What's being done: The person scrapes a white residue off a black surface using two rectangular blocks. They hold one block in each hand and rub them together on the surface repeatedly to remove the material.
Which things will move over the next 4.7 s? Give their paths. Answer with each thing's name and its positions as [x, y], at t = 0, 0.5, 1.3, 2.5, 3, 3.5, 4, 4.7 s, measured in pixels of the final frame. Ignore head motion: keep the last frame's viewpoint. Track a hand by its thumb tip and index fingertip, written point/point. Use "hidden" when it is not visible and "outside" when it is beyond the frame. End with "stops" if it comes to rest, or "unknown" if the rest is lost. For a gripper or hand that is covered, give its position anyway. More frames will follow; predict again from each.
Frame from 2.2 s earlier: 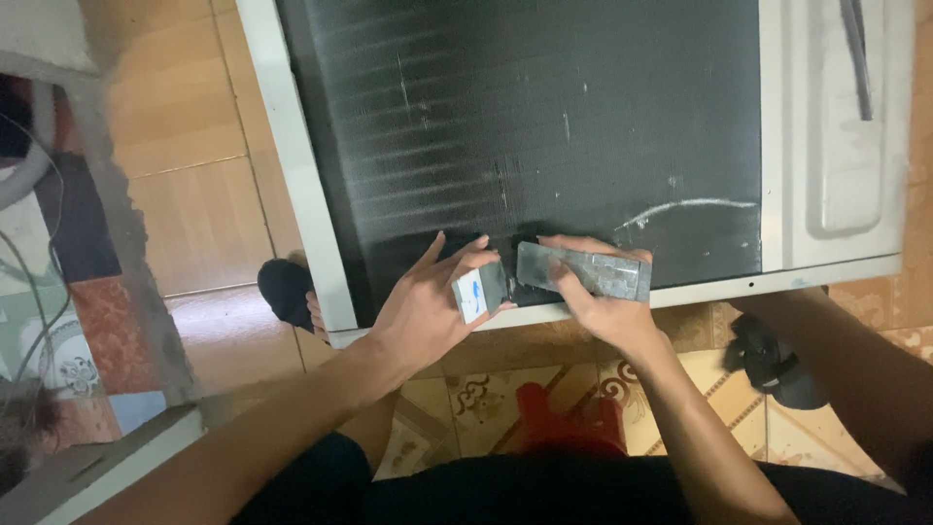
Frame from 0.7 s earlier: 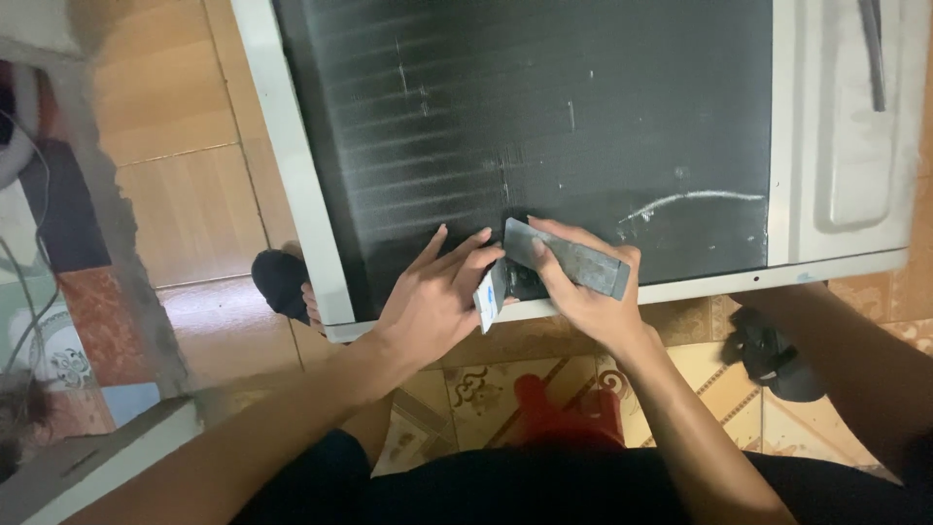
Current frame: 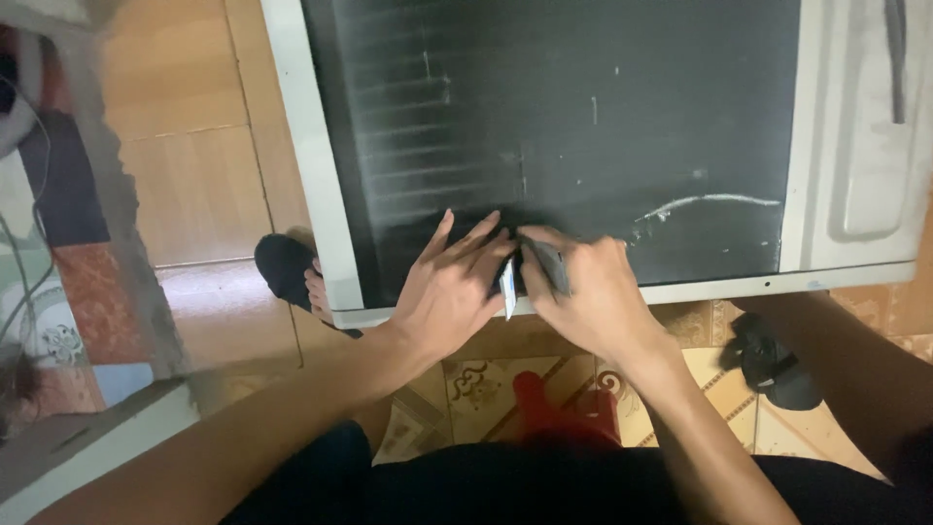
metal plate with white and blue label: [509, 286] [519, 283] [502, 285] [513, 289] [440, 247] [447, 259] [445, 263] [451, 255]
worn gray rectangular metal plate: [544, 264] [566, 275] [587, 265] [607, 249] stops
left hand: [509, 288]/[513, 247] [510, 292]/[514, 241] [505, 286]/[516, 243] [533, 310]/[527, 260] [454, 239]/[427, 237] [483, 283]/[465, 249] [479, 260]/[481, 196] [478, 244]/[478, 234]
right hand: [531, 262]/[518, 246] [546, 276]/[523, 257] [564, 267]/[547, 255] [577, 246]/[572, 226] [584, 245]/[583, 223] [584, 247]/[582, 223] [581, 246]/[578, 223] [578, 244]/[573, 231]

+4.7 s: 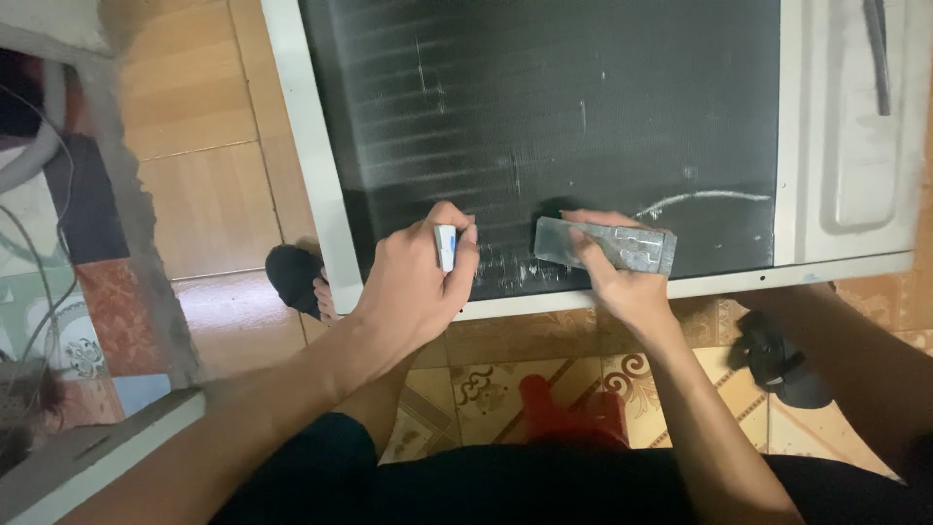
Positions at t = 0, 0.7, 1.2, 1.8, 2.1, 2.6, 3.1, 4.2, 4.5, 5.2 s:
metal plate with white and blue label: [446, 248] [475, 282] [478, 281] [483, 281] [485, 280] [498, 286] stops
worn gray rectangular metal plate: [604, 246] [603, 243] [600, 242] [598, 241] [598, 242] [584, 245] [572, 244] [567, 240] stops
left hand: [471, 236]/[472, 228] [528, 311]/[487, 282] [509, 306]/[490, 274] [506, 296]/[496, 265] [508, 297]/[499, 264] [523, 301]/[514, 256] [524, 307]/[514, 250] [497, 305]/[512, 252] stops
right hand: [572, 238]/[566, 225] [572, 236]/[566, 225] [571, 234]/[563, 223] [570, 235]/[563, 221] [567, 235]/[561, 221] [561, 231]/[546, 220] [549, 230]/[534, 221] stops

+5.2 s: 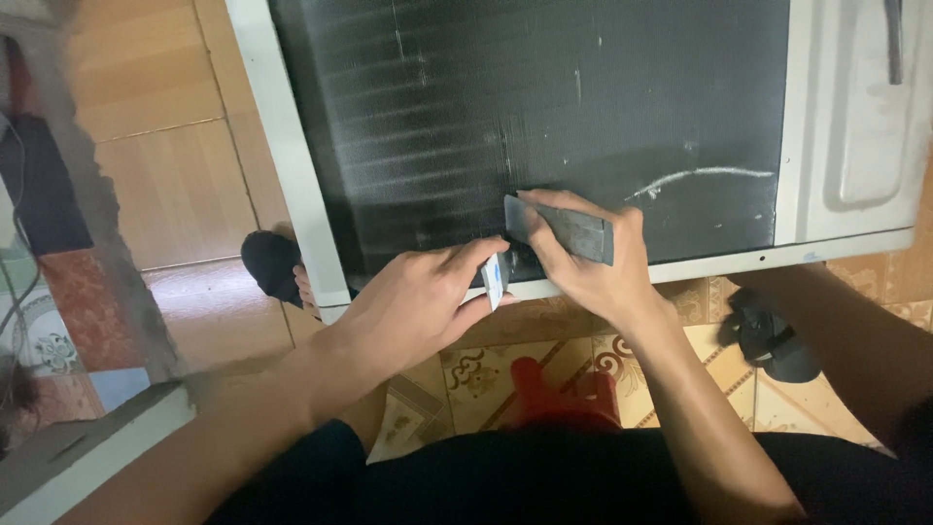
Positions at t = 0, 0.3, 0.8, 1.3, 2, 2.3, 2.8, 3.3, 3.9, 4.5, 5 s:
worn gray rectangular metal plate: [558, 230] [558, 232] [557, 232] [539, 228] [555, 263] [568, 262] [576, 257] [569, 250] [612, 228] [607, 228] [579, 242]
right hand: [541, 213]/[524, 205] [540, 216]/[523, 206] [540, 220]/[521, 209] [527, 218]/[510, 209] [539, 258]/[512, 253] [544, 250]/[517, 247] [552, 251]/[528, 250] [553, 242]/[525, 237] [583, 212]/[573, 202] [573, 212]/[565, 203] [554, 228]/[539, 225]

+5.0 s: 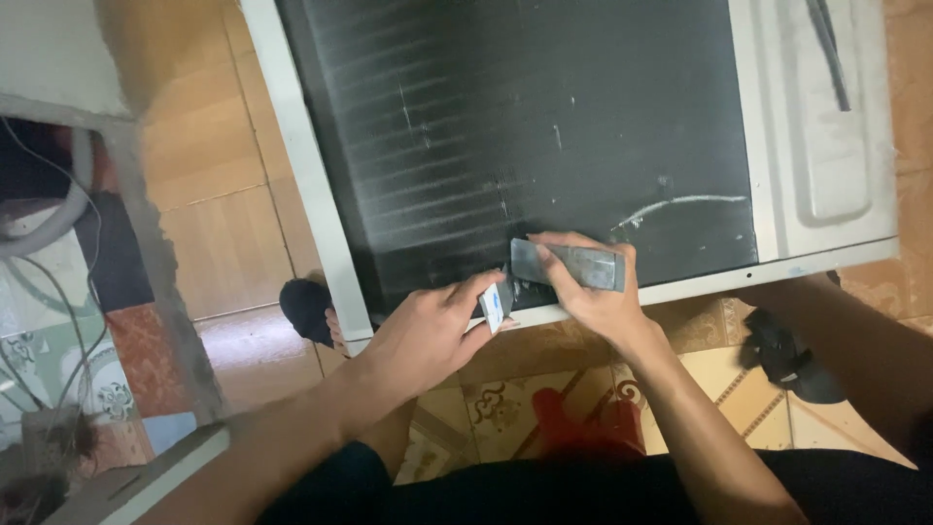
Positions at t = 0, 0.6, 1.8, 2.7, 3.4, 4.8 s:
worn gray rectangular metal plate: [567, 265] [565, 266] [529, 276] [589, 260] [587, 262] [568, 288]
right hand: [544, 255]/[531, 253] [544, 253]/[530, 251] [519, 268]/[512, 268] [570, 258]/[553, 251] [562, 249]/[554, 243] [545, 278]/[533, 278]

